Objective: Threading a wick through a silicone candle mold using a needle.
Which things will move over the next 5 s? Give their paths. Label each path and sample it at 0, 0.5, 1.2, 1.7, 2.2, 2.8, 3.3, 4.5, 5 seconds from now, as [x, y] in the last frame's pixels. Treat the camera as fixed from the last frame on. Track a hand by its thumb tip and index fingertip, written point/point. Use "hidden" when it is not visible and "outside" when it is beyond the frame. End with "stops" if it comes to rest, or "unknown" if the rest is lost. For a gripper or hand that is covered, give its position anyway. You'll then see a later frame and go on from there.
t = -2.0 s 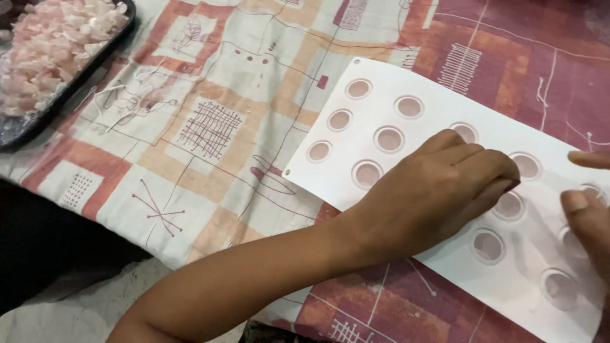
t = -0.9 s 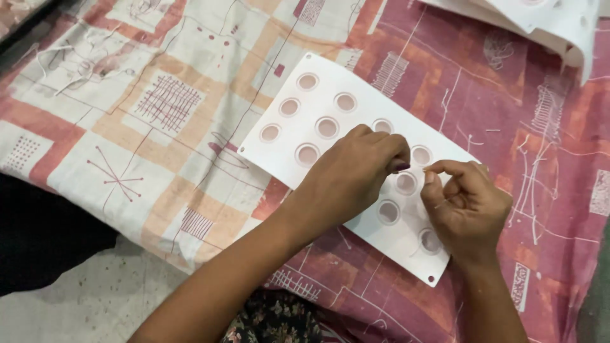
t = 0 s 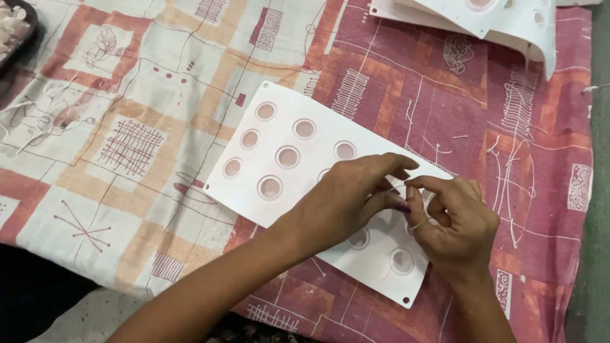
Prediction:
short white wick: [408, 205] [376, 208] hidden hidden hidden [368, 208] [367, 209] hidden hidden
left hand: [400, 202]/[409, 165] [386, 186]/[394, 181] [383, 177]/[391, 172] stops
right hand: [410, 189]/[417, 186] [429, 187]/[439, 181] [416, 198]/[420, 177] [406, 199]/[412, 185] [407, 199]/[411, 185] [403, 199]/[408, 187] [401, 201]/[407, 187] stops

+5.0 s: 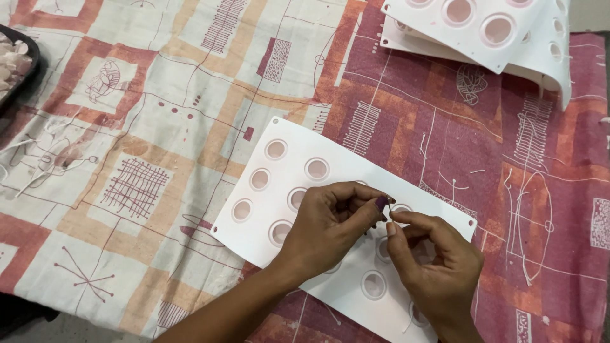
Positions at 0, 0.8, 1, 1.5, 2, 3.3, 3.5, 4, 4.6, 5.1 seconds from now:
white silicone candle mold: [340, 231] [340, 231] [340, 231] [340, 231] [340, 231] [340, 231] [340, 231] [365, 205] [354, 203] [360, 205]
thin metal needle: [390, 210] [389, 208] [390, 208] [395, 208] [394, 210] [581, 317] outside [507, 306] [411, 270] [415, 273]
short white wick: hidden hidden hidden [390, 200] [408, 197] [522, 251] [540, 281] outside outside outside
left hand: [381, 205]/[387, 204] [377, 204]/[386, 201] [379, 204]/[388, 201] [376, 204]/[390, 190] [384, 219]/[382, 197] [384, 341]/[416, 276] [374, 322]/[407, 284] [395, 231]/[398, 229] [390, 227]/[397, 220] [390, 235]/[397, 220]
right hand: [392, 229]/[397, 216] [391, 227]/[396, 213] [391, 227]/[396, 213] [394, 230]/[401, 216] [393, 228]/[403, 215] [596, 307]/[554, 282] outside/[576, 305] [466, 327]/[464, 301] [413, 299]/[408, 285] [418, 301]/[411, 288]

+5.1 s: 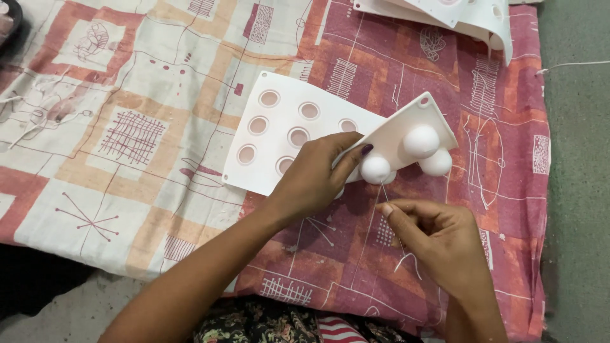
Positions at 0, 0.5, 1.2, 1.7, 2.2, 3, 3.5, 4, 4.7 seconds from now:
white silicone candle mold: [338, 133] [334, 135] [357, 139] [368, 136] [374, 145] [364, 134] [364, 134] [363, 133] [373, 124]
thin metal needle: [385, 192] [385, 201] [389, 174] hidden hidden [407, 134] [407, 138] [404, 148] [576, 163]
short white wick: [407, 260] [394, 256] [377, 216] [383, 224] [399, 227] [390, 188] [401, 158] [396, 158] [407, 177]
left hand: [365, 151]/[369, 145] [365, 162]/[376, 147] [387, 198]/[398, 187] [388, 180]/[407, 173] [372, 174]/[403, 168] [368, 171]/[393, 166] [375, 195]/[395, 179] [368, 199]/[391, 179] [388, 229]/[387, 208]
right hand: [389, 213]/[382, 207] [390, 221]/[382, 214] [446, 167]/[441, 159] [398, 182]/[384, 180] [400, 168]/[386, 174] [428, 104]/[420, 113] [427, 105]/[417, 113] [430, 115]/[419, 123] [583, 157]/[561, 158]

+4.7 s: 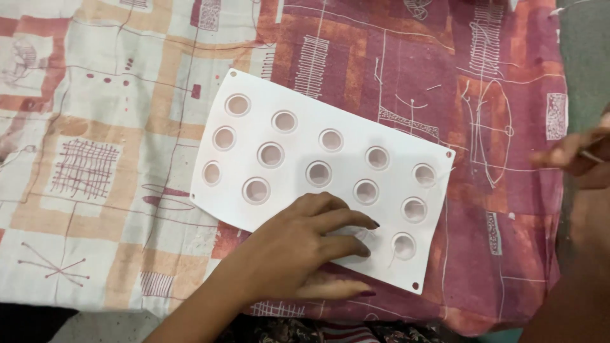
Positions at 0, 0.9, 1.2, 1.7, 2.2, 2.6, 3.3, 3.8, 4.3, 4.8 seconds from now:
thin metal needle: [593, 157] hidden hidden hidden hidden hidden hidden hidden hidden [453, 169]
short white wick: hidden [469, 167] [448, 159] [451, 179] [424, 184] [413, 166] [420, 160] [413, 161] [411, 155] [413, 154]
left hand: [364, 279]/[362, 251] [417, 189]/[405, 181] [408, 192]/[399, 181] [391, 190]/[392, 174] [430, 196]/[427, 138] [402, 180]/[404, 161] [403, 169]/[407, 159] [402, 169]/[407, 154] [399, 165]/[404, 153] [402, 165]/[402, 148]
right hand: [602, 148]/[575, 151] [470, 189]/[471, 172] [454, 169]/[456, 149] [471, 169]/[470, 160] [443, 177]/[445, 149] [432, 173]/[436, 141] [424, 175]/[430, 141] [415, 169]/[422, 152] [437, 147]/[449, 131] [414, 168]/[423, 146]

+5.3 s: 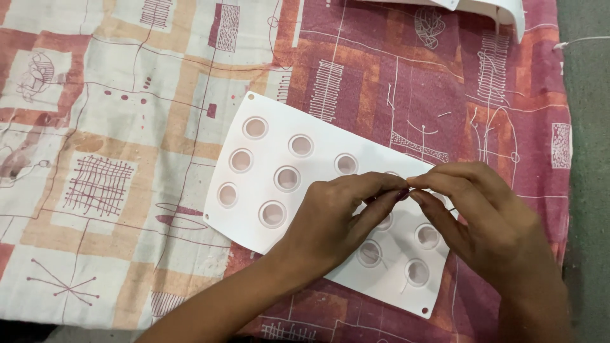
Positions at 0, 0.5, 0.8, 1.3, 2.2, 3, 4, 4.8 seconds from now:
thin metal needle: hidden hidden hidden hidden [390, 159] [396, 168] [392, 169] [392, 172]
short white wick: [408, 187] [409, 180] [402, 181] [376, 198] [385, 163] hidden hidden hidden
left hand: [396, 199]/[402, 182] [396, 198]/[400, 181] [389, 193]/[395, 180] [393, 197]/[393, 177] [374, 174]/[382, 163] [373, 169]/[379, 161] [376, 168]/[379, 165] [375, 171]/[379, 167]
right hand: [416, 199]/[424, 179] [410, 189]/[427, 174] [436, 169]/[439, 156] [406, 184]/[412, 178] [423, 186]/[428, 172] [416, 194]/[409, 181] [407, 197]/[405, 184] [406, 199]/[404, 186]

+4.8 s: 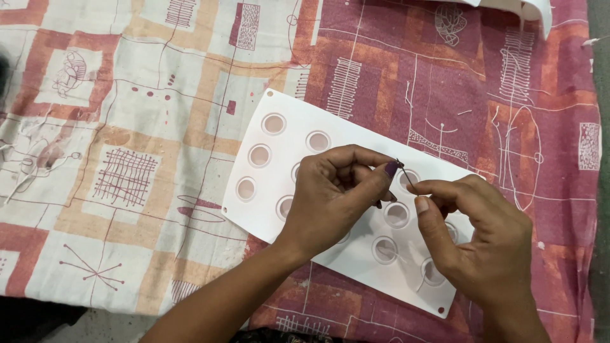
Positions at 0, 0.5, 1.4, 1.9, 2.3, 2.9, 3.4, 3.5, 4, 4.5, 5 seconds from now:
white silicone candle mold: [347, 195] [347, 195] [347, 195] [347, 195] [347, 195] [347, 195] [347, 195] [347, 195] [347, 195] [349, 175] [334, 173]
thin metal needle: [406, 174] [407, 179] [404, 181] [407, 174] [407, 172] [408, 175] [530, 242] [549, 236] outside [513, 232] [425, 204]
short white wick: hidden hidden hidden [395, 167] [405, 158] [397, 159] [501, 184] [515, 201] [559, 214] [503, 245] [444, 277]
left hand: [389, 172]/[393, 168] [390, 173]/[394, 170] [383, 177]/[392, 168] [382, 169]/[394, 151] [390, 181]/[387, 154] [379, 170]/[379, 156] [383, 214]/[387, 186] [376, 233]/[385, 204] [362, 286]/[398, 238] [351, 172]/[370, 174] [332, 156]/[359, 162]
right hand: [420, 201]/[419, 189] [421, 205]/[420, 189] [415, 208]/[416, 192] [416, 206]/[416, 186] [416, 200]/[421, 182] [418, 204]/[421, 188] [532, 221]/[516, 203] [551, 235]/[529, 215] [582, 254]/[580, 255] outside [438, 234]/[435, 214]

